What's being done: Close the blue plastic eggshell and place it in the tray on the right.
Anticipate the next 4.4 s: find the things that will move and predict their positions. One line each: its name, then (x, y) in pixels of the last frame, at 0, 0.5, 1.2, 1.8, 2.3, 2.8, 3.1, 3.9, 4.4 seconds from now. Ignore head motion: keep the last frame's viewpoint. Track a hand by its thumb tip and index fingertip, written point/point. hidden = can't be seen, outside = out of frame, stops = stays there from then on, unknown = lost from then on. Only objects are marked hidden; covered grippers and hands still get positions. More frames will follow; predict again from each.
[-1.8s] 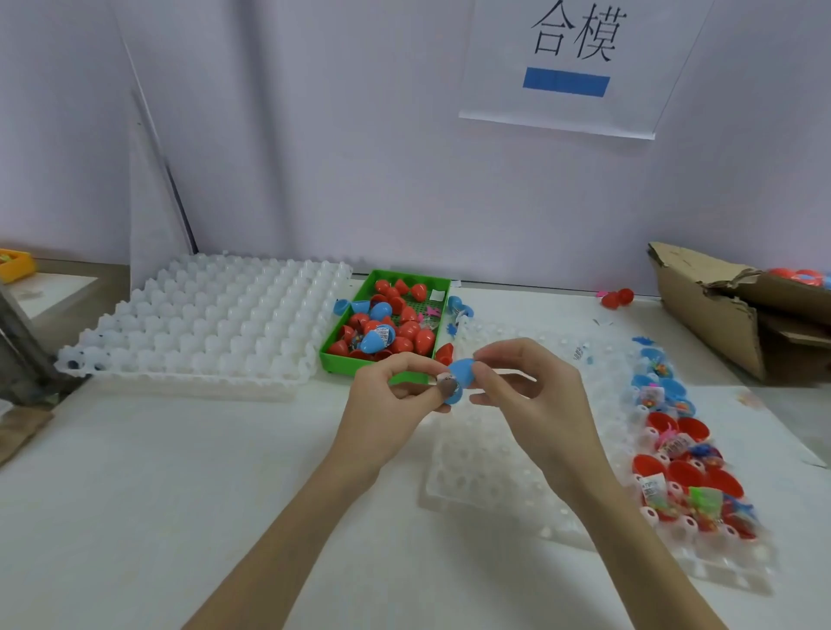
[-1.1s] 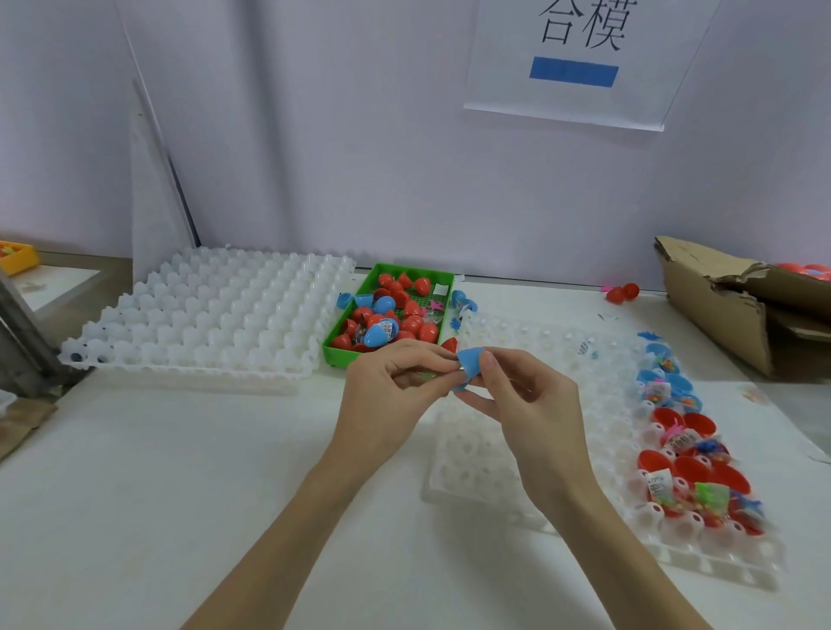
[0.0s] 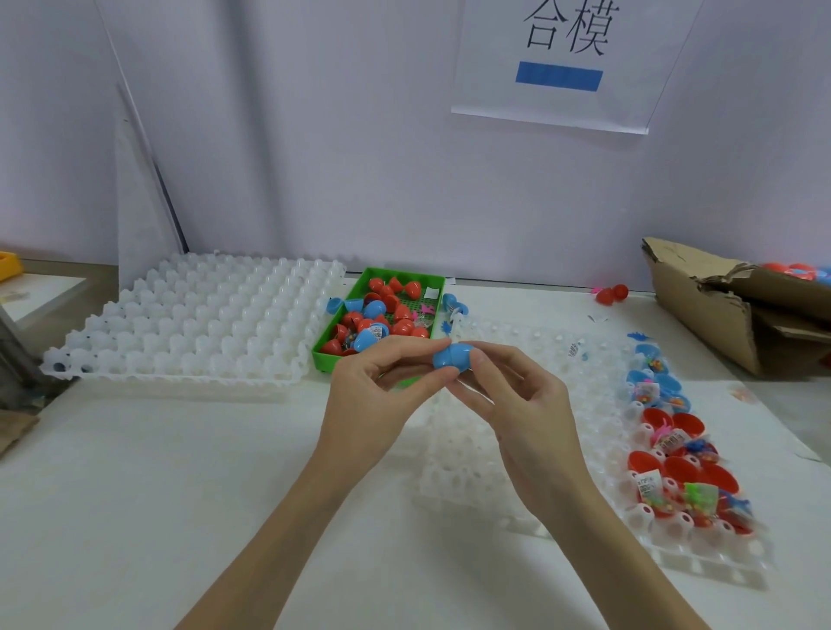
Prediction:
left hand: (452, 370)/(448, 333) (451, 371)/(447, 335) (458, 383)/(464, 354) (460, 386)/(458, 331) (393, 369)/(389, 349) (387, 367)/(382, 350) (393, 366)/(387, 356) (400, 370)/(397, 366) (401, 370)/(400, 367)
right hand: (479, 353)/(463, 347) (478, 353)/(459, 357) (465, 358)/(426, 356) (461, 369)/(437, 381) (601, 276)/(575, 275) (574, 324)/(555, 325) (654, 344)/(634, 327) (655, 335)/(640, 330) (634, 373)/(630, 370)

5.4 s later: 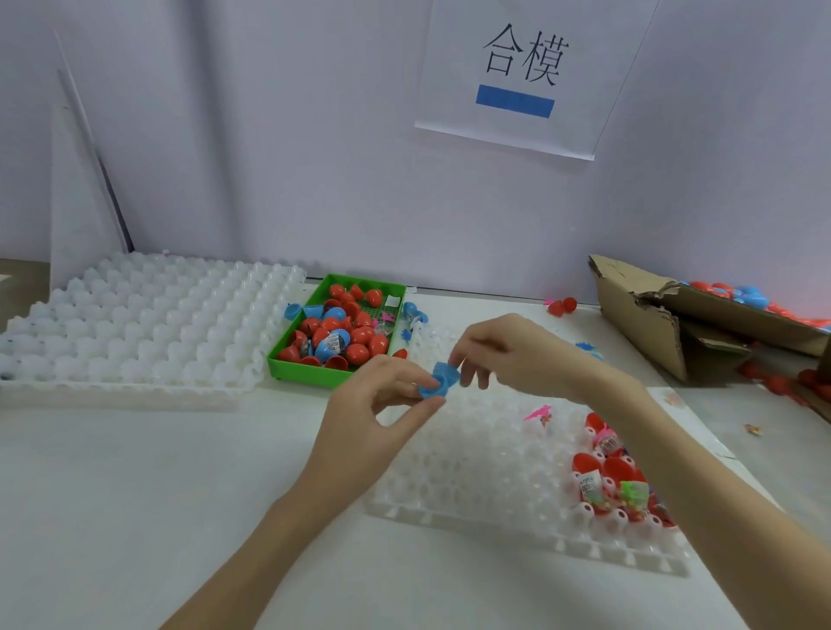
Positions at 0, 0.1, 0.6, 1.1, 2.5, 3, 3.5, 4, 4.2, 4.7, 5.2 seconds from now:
blue plastic eggshell: (439, 379) (424, 374) (412, 381) (415, 381) (423, 393) (410, 381) (408, 383) (424, 384) (425, 387) (420, 394) (417, 392)
small pink toy: (539, 414) (539, 414) (544, 410) (414, 372) (416, 388) (401, 378) (398, 377) (415, 393) (415, 391) (416, 388) (407, 385)
small white paper slip: hidden hidden hidden hidden hidden hidden hidden (466, 362) (439, 372) (433, 384) (421, 378)
left hand: (435, 399)/(431, 377) (424, 392)/(417, 365) (417, 398)/(411, 363) (426, 390)/(416, 361) (428, 402)/(424, 375) (412, 388)/(405, 375) (410, 384)/(401, 376) (421, 404)/(419, 385) (421, 403)/(419, 383) (418, 402)/(416, 365) (416, 397)/(405, 388)
right hand: (463, 349)/(457, 368) (499, 354)/(485, 363) (543, 393)/(533, 392) (423, 371)/(420, 367) (436, 376)/(424, 379) (441, 351)/(426, 356) (543, 460)/(544, 445) (466, 366)/(471, 378) (446, 368)/(448, 376) (440, 378)/(443, 388) (466, 353)/(450, 369)

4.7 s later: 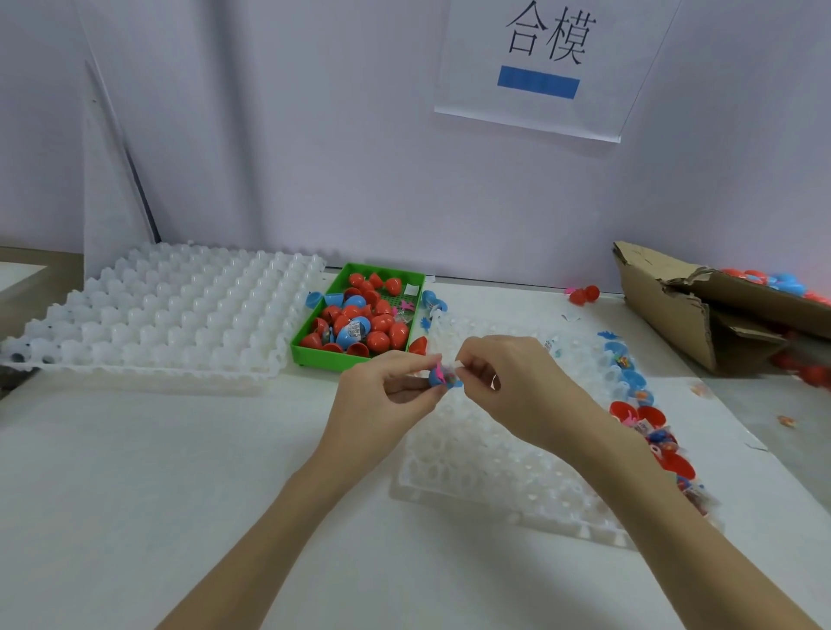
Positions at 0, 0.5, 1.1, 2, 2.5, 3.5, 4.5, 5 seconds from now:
blue plastic eggshell: (443, 379) (439, 377) (439, 366) (447, 364) (445, 367) (438, 366) (440, 358) (437, 351)
small pink toy: (439, 373) (430, 369) (422, 370) (441, 361) (444, 373) hidden hidden hidden
left hand: (440, 388)/(438, 352) (438, 383)/(427, 373) (435, 380)/(431, 367) (432, 356)/(449, 361) (437, 367)/(449, 364) (420, 365)/(423, 350) (441, 373)/(433, 338) (435, 362)/(441, 324)
right hand: (461, 364)/(465, 374) (488, 340)/(472, 355) (447, 363)/(445, 340) (459, 349)/(453, 341) (461, 352)/(449, 339) (460, 361)/(446, 354) (459, 349)/(448, 341) (459, 348)/(448, 335)

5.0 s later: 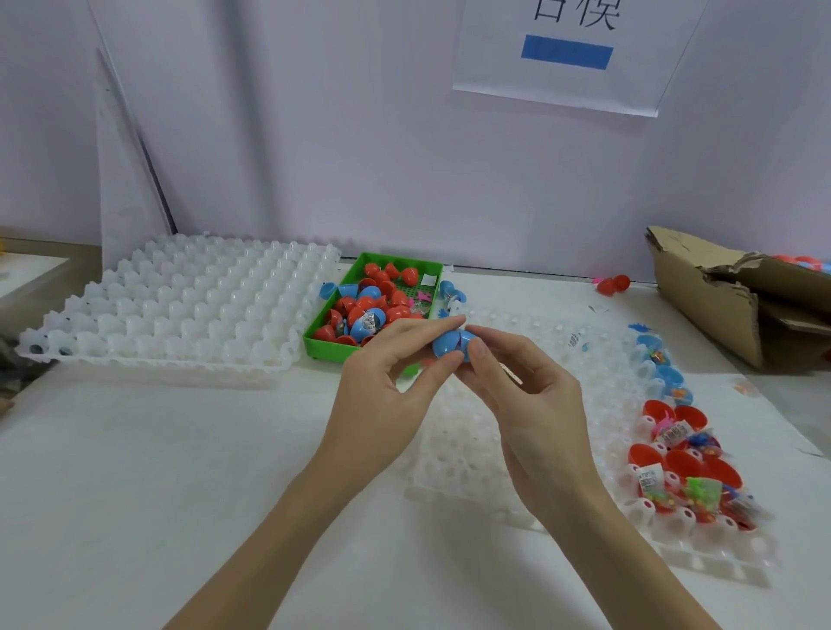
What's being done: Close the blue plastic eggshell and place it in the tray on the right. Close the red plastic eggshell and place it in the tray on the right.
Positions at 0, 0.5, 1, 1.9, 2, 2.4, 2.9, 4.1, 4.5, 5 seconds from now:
blue plastic eggshell: (454, 346) (457, 348) (461, 351) (468, 370) (470, 370) (467, 360) (472, 365) (474, 355) (460, 357) (798, 185)
left hand: (452, 357)/(459, 316) (451, 356)/(449, 306) (462, 365)/(454, 320) (442, 397)/(453, 348) (445, 396)/(455, 350) (445, 388)/(450, 338) (449, 384)/(453, 339) (462, 356)/(471, 361) (458, 348)/(458, 357) (404, 313)/(448, 364)
right hand: (479, 343)/(467, 328) (470, 349)/(469, 336) (482, 342)/(473, 335) (454, 378)/(445, 369) (459, 380)/(450, 376) (447, 373)/(452, 346) (456, 373)/(457, 360) (455, 374)/(471, 326) (444, 374)/(467, 321) (772, 178)/(740, 185)

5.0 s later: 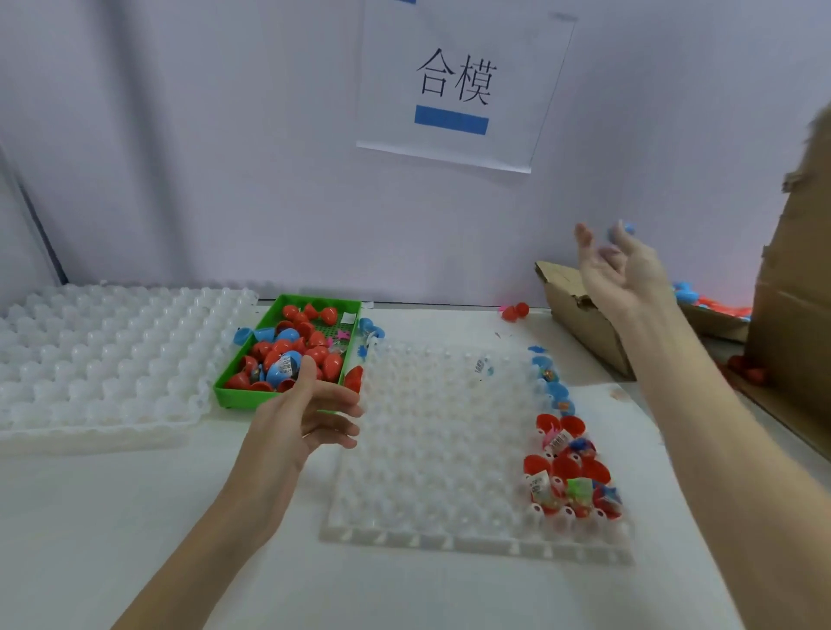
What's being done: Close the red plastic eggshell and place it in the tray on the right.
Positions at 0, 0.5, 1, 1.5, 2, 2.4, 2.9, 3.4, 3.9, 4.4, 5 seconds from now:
red plastic eggshell: (539, 479) (538, 478) (534, 437) (402, 410) (372, 415) (374, 405) (362, 407) (368, 391) (362, 377) (360, 376) (340, 377)
left hand: (309, 359)/(357, 402) (319, 362)/(364, 414) (385, 411)/(386, 418) (403, 434)/(392, 414) (385, 426)/(375, 405) (368, 408)/(373, 396) (357, 400)/(352, 393) (354, 393)/(353, 374) (353, 382)/(346, 349) (350, 383)/(341, 351) (360, 394)/(342, 348)
right hand: (603, 228)/(586, 232) (523, 451)/(523, 446) (518, 413)/(518, 412) (404, 394)/(419, 402) (380, 418)/(373, 398) (382, 406)/(377, 384) (373, 408)/(363, 386) (373, 396)/(376, 370) (371, 394)/(378, 357) (369, 394)/(373, 359) (372, 391)/(356, 372)

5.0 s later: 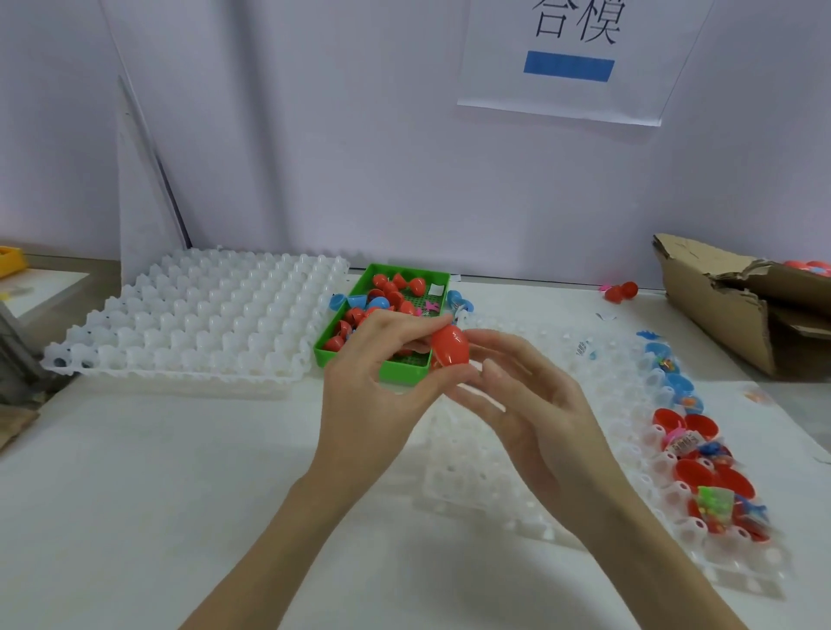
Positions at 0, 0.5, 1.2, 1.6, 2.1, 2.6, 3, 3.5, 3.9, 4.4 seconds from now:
red plastic eggshell: (449, 346) (468, 362) (474, 367) (478, 365) (484, 371) (477, 370) (477, 372) (477, 371) (479, 370) (467, 361)
left hand: (467, 365)/(447, 316) (486, 382)/(468, 335) (483, 383)/(472, 340) (496, 388)/(480, 335) (489, 392)/(482, 343) (504, 394)/(481, 341) (495, 387)/(471, 338) (497, 389)/(476, 343) (499, 399)/(477, 326) (486, 395)/(467, 330)
right hand: (479, 364)/(460, 342) (471, 359)/(425, 357) (479, 365)/(439, 361) (474, 359)/(427, 362) (489, 360)/(447, 364) (479, 356)/(433, 363) (485, 352)/(434, 366) (480, 355)/(437, 367) (484, 353)/(435, 366) (477, 363)/(447, 366)

